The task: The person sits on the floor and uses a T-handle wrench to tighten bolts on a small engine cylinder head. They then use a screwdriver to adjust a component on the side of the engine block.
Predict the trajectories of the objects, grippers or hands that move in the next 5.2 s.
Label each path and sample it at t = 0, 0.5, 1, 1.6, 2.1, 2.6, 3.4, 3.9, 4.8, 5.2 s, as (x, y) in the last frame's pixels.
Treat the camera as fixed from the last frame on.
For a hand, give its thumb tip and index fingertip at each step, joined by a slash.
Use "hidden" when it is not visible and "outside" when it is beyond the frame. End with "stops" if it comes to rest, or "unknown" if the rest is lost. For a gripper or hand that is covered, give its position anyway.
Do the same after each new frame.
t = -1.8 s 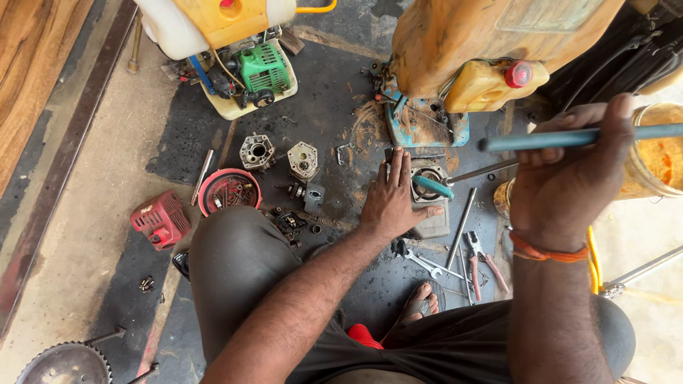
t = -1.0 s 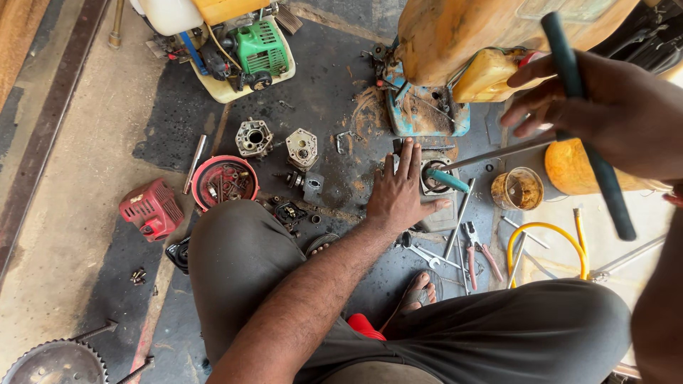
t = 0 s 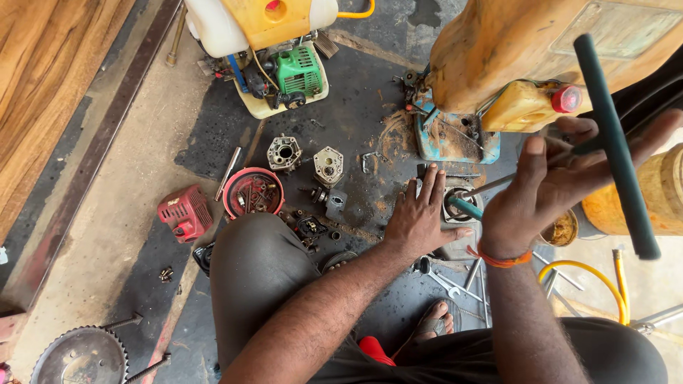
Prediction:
teal T-handle socket wrench: (592, 145) (563, 154) (678, 175) (540, 262) (501, 316) (491, 306) stops
left hand: (470, 236)/(439, 170) (468, 238)/(437, 172) (467, 236)/(434, 169) (461, 228)/(433, 167) (456, 230)/(432, 169) (464, 229)/(436, 171) (463, 231)/(433, 168) (462, 231)/(433, 167) (465, 231)/(437, 168) (469, 230)/(440, 166)
right hand: (614, 162)/(595, 137) (587, 113)/(528, 124) outside/(650, 146) (549, 238)/(533, 235) (494, 306)/(485, 308) (495, 212)/(501, 210) (466, 212)/(471, 207) (466, 212)/(478, 207) (470, 212)/(473, 207) (473, 209)/(481, 207)

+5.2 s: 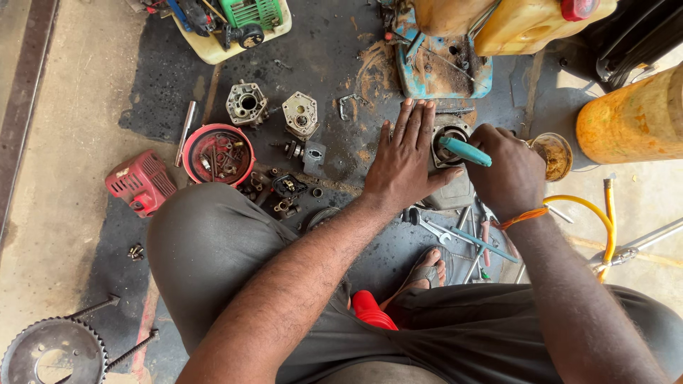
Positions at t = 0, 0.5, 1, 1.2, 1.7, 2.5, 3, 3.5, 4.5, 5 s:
right hand: (466, 149)/(474, 146) (464, 150)/(466, 140) (463, 147)/(477, 141) (463, 154)/(463, 141) (464, 154)/(472, 142) (469, 154)/(472, 143) (465, 156)/(462, 139) (443, 149)/(454, 139) (456, 149)/(460, 134) (446, 152)/(450, 135)

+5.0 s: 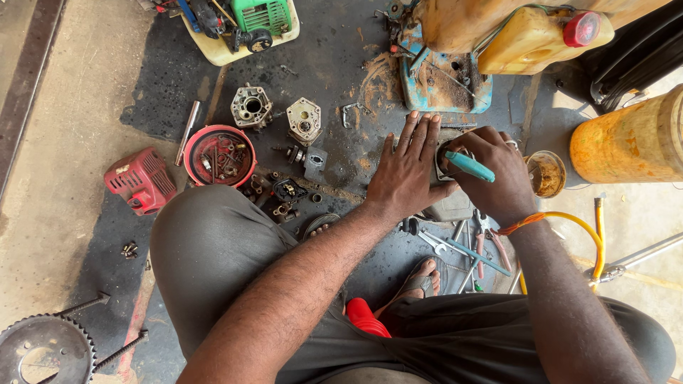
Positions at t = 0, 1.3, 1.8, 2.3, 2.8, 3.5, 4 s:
right hand: (447, 165)/(451, 149) (441, 161)/(471, 145) (440, 161)/(472, 147) (477, 167)/(477, 155) (459, 168)/(467, 150) (445, 171)/(458, 140) (449, 176)/(456, 144)

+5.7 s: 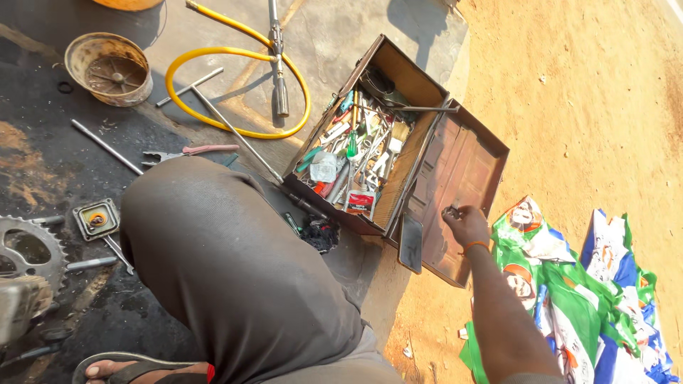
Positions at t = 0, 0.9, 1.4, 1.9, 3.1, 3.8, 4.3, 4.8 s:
small round metal coupling: (455, 213) (439, 232) (439, 232) (439, 232) (439, 232) (439, 232) hidden hidden
right hand: (443, 213)/(461, 208) (454, 115)/(457, 104) outside outside (453, 227)/(456, 229) (450, 197)/(456, 198) (72, 265)/(26, 200) outside

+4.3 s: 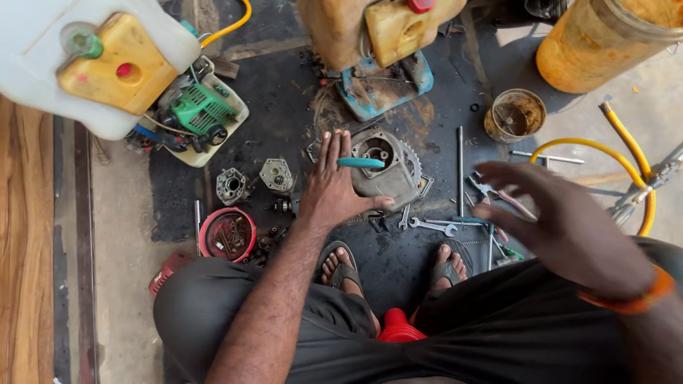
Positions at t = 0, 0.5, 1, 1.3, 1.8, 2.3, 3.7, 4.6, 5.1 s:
teal-handled screwdriver: (361, 162) (478, 80) (479, 200) (474, 211) (466, 233) (466, 233) (466, 233) hidden hidden
small grey engine block: (379, 174) (379, 174) (379, 174) (381, 172) (388, 177) (399, 192) (417, 192) (410, 250) (398, 207)
left hand: (390, 206)/(341, 132) (403, 210)/(347, 133) (406, 190)/(352, 134) (375, 134)/(358, 137) (349, 140)/(350, 161) (360, 187)/(370, 201) (363, 187)/(359, 180) (370, 220)/(376, 222) (358, 190)/(365, 195)
right hand: (480, 219)/(487, 172) (472, 109)/(463, 96) (468, 186)/(475, 190) (425, 182)/(410, 188) (434, 162)/(418, 161) (451, 156)/(439, 157) (483, 135)/(431, 150) (419, 242)/(395, 200) (449, 192)/(427, 206)

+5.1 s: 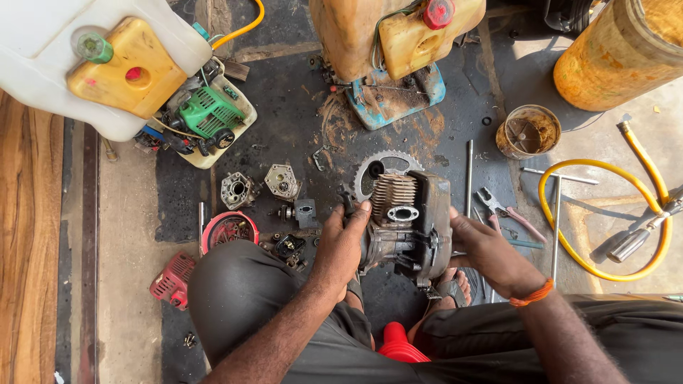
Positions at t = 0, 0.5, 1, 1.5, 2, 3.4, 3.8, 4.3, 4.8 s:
small grey engine block: (403, 227) (401, 219) (397, 218) (403, 217) (407, 220) (406, 217) (406, 217) (404, 208) (388, 182)
left hand: (363, 205)/(370, 209) (355, 204)/(362, 202) (352, 201)/(363, 201) (353, 203)/(366, 204) (356, 204)/(366, 205) (356, 201)/(366, 202) (356, 203)/(366, 204) (372, 174)/(381, 184) (386, 144)/(361, 142)
right hand: (457, 211)/(433, 222) (450, 230)/(434, 222) (445, 243)/(431, 226) (448, 234)/(448, 233) (447, 245)/(432, 231) (454, 233)/(435, 227) (450, 236)/(431, 227) (476, 168)/(451, 157) (439, 157)/(413, 166)

